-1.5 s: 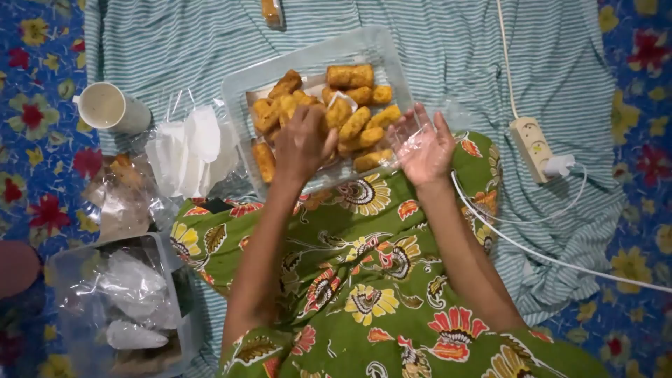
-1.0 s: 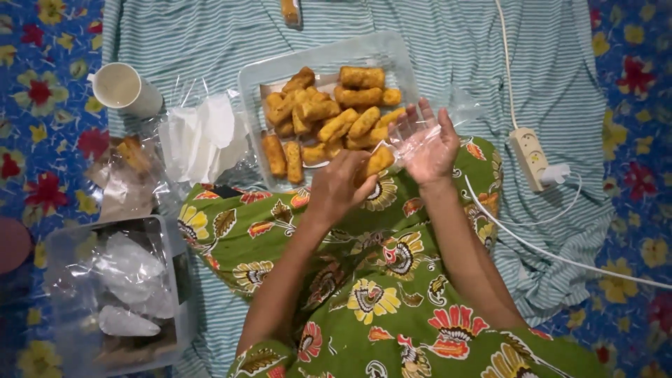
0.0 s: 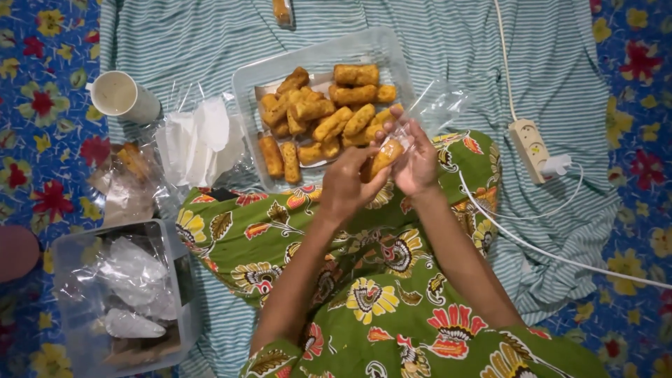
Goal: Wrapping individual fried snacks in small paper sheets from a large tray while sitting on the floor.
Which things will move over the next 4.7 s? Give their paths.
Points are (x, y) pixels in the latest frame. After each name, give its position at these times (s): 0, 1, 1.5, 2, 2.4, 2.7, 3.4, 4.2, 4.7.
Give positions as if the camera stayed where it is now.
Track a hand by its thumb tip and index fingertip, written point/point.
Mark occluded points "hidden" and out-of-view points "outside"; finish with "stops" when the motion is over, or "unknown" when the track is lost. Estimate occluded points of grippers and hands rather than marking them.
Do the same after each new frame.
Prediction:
golden fried snack roll: (384, 156) (386, 150) (398, 148) (396, 139) (380, 136) (373, 142) (379, 156) (379, 133) (388, 134)
clear plastic sleeve with white paper liner: (416, 124) (408, 130) (413, 135) (406, 127) (385, 126) (379, 131) (379, 146) (373, 139) (382, 139)
left hand: (386, 172)/(376, 150) (379, 173)/(369, 152) (378, 176)/(377, 160) (370, 168)/(354, 145) (364, 177)/(352, 160) (362, 179)/(350, 165) (363, 178)/(356, 172) (352, 164)/(343, 175) (366, 169)/(355, 173)
right hand: (415, 119)/(395, 108) (400, 124)/(389, 115) (403, 132)/(392, 118) (377, 145)/(375, 136) (356, 159)/(355, 121) (406, 125)/(363, 100) (383, 125)/(378, 104) (356, 144)/(358, 127) (375, 138)/(374, 135)

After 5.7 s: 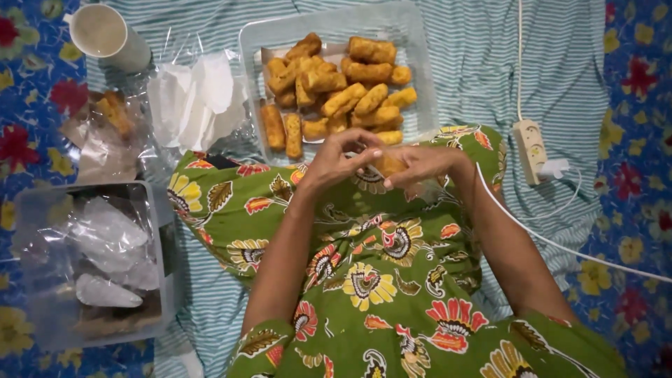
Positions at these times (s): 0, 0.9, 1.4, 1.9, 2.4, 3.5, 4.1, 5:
clear plastic sleeve with white paper liner: (394, 170) (382, 157) (383, 158) (382, 161) (382, 162) (389, 160) (386, 165) (389, 183)
left hand: (379, 152)/(378, 140) (365, 133)/(363, 137) (364, 135)/(360, 141) (362, 137)/(356, 143) (362, 140)/(355, 143) (380, 175)/(373, 143) (378, 184)/(378, 151) (379, 192)/(380, 164)
right hand: (391, 183)/(380, 171) (396, 152)/(398, 153) (399, 150)/(406, 161) (397, 155)/(407, 164) (395, 157)/(408, 164) (405, 148)/(410, 152) (402, 153)/(406, 161) (399, 152)/(383, 130)

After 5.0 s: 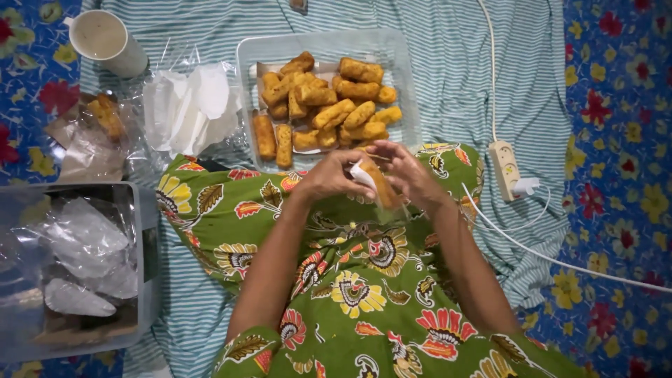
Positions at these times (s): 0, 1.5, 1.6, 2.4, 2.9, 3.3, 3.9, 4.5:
golden fried snack roll: (379, 183) (386, 157) (384, 158) (382, 165) (382, 167) (383, 170) (385, 164) (387, 141)
clear plastic sleeve with white paper liner: (380, 189) (381, 166) (380, 166) (379, 173) (379, 174) (380, 177) (380, 171) (381, 151)
left hand: (370, 197)/(372, 171) (363, 154)/(367, 137) (364, 155)/(367, 142) (367, 167)/(375, 148) (366, 168)/(377, 145) (365, 174)/(374, 152) (362, 150)/(361, 143) (351, 121)/(354, 116)
right hand: (391, 158)/(374, 140) (364, 179)/(366, 151) (361, 182)/(365, 155) (358, 190)/(365, 160) (359, 196)/(365, 167) (361, 195)/(365, 166) (359, 188)/(368, 166) (362, 163)/(363, 138)

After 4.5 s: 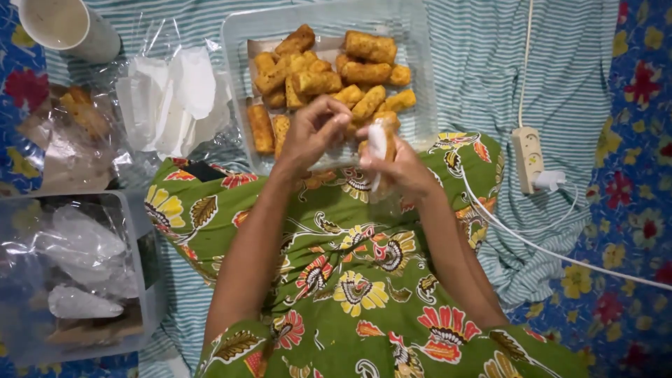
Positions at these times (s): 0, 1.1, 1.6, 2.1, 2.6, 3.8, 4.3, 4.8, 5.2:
golden fried snack roll: (386, 139) (436, 128) (437, 135) (434, 141) (432, 136) (430, 131) (430, 129) (431, 127) (426, 127)
clear plastic sleeve with white paper liner: (380, 150) (421, 130) (426, 132) (423, 140) (422, 135) (418, 132) (418, 132) (423, 127) (418, 126)
left hand: (347, 117)/(350, 112) (369, 149)/(381, 141) (378, 155)/(387, 138) (379, 159)/(392, 141) (382, 158)/(395, 133) (389, 158)/(395, 130) (387, 173)/(393, 139) (380, 155)/(378, 152) (377, 155)/(376, 152)
right hand: (358, 164)/(360, 134) (467, 114)/(459, 93) (466, 127)/(465, 101) (460, 134)/(459, 109) (452, 130)/(458, 103) (450, 125)/(453, 98) (436, 131)/(447, 102) (431, 133)/(446, 102) (426, 129)/(439, 101)

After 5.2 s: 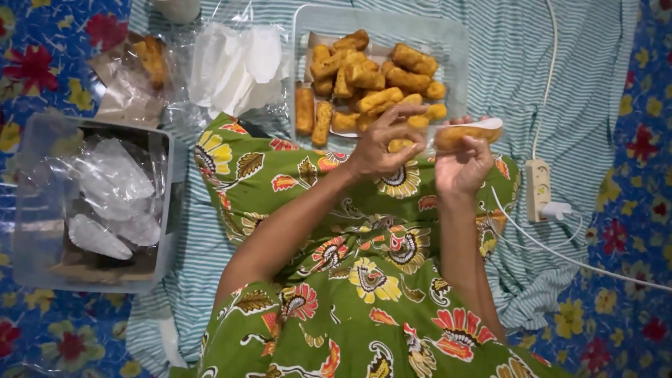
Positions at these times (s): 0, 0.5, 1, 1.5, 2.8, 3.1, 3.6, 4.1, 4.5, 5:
golden fried snack roll: (467, 136) (461, 131) (471, 136) (466, 138) (460, 138) (463, 139) (467, 141) (455, 143) stops
left hand: (425, 147)/(425, 145) (420, 142)/(420, 139) (426, 145)/(422, 136) (431, 159)/(440, 135) (429, 155)/(431, 144) (427, 155)/(435, 141) (426, 145)/(414, 129) (427, 155)/(431, 134) (426, 151)/(427, 143) (424, 139)/(421, 140)
right hand: (468, 138)/(484, 116) (445, 140)/(468, 118) (447, 144)/(478, 126) (439, 146)/(469, 122) (432, 145)/(469, 124) (429, 145)/(470, 125) (432, 144)/(487, 126) (418, 149)/(470, 129) (417, 151)/(465, 130) (420, 144)/(463, 126)

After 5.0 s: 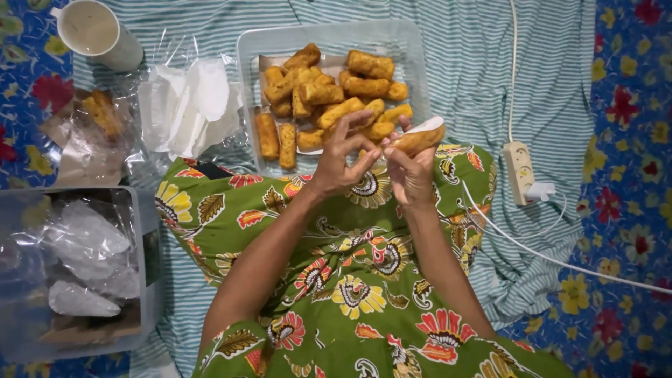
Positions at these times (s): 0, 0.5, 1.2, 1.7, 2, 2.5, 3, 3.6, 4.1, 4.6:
golden fried snack roll: (416, 141) (431, 139) (437, 142) (432, 136) (428, 137) (410, 140) (420, 139) (409, 145) (420, 138) (409, 142)
clear plastic sleeve with white paper liner: (411, 140) (424, 138) (431, 140) (422, 136) (419, 137) (403, 140) (410, 145) (402, 146) (413, 137) (404, 141)
left hand: (382, 151)/(379, 151) (375, 147)/(372, 150) (359, 136)/(360, 133) (379, 157)/(378, 136) (385, 165)/(383, 146) (379, 156)/(375, 144) (374, 162)/(379, 147) (369, 154)/(371, 149) (365, 159)/(371, 146) (378, 150)/(376, 149)
right hand: (383, 152)/(423, 126) (397, 146)/(445, 121) (404, 148)/(450, 122) (400, 141)/(438, 123) (395, 142)/(433, 126) (384, 139)/(396, 136) (392, 136)/(405, 138) (380, 146)/(408, 137) (395, 140)/(422, 135) (381, 145)/(410, 135)

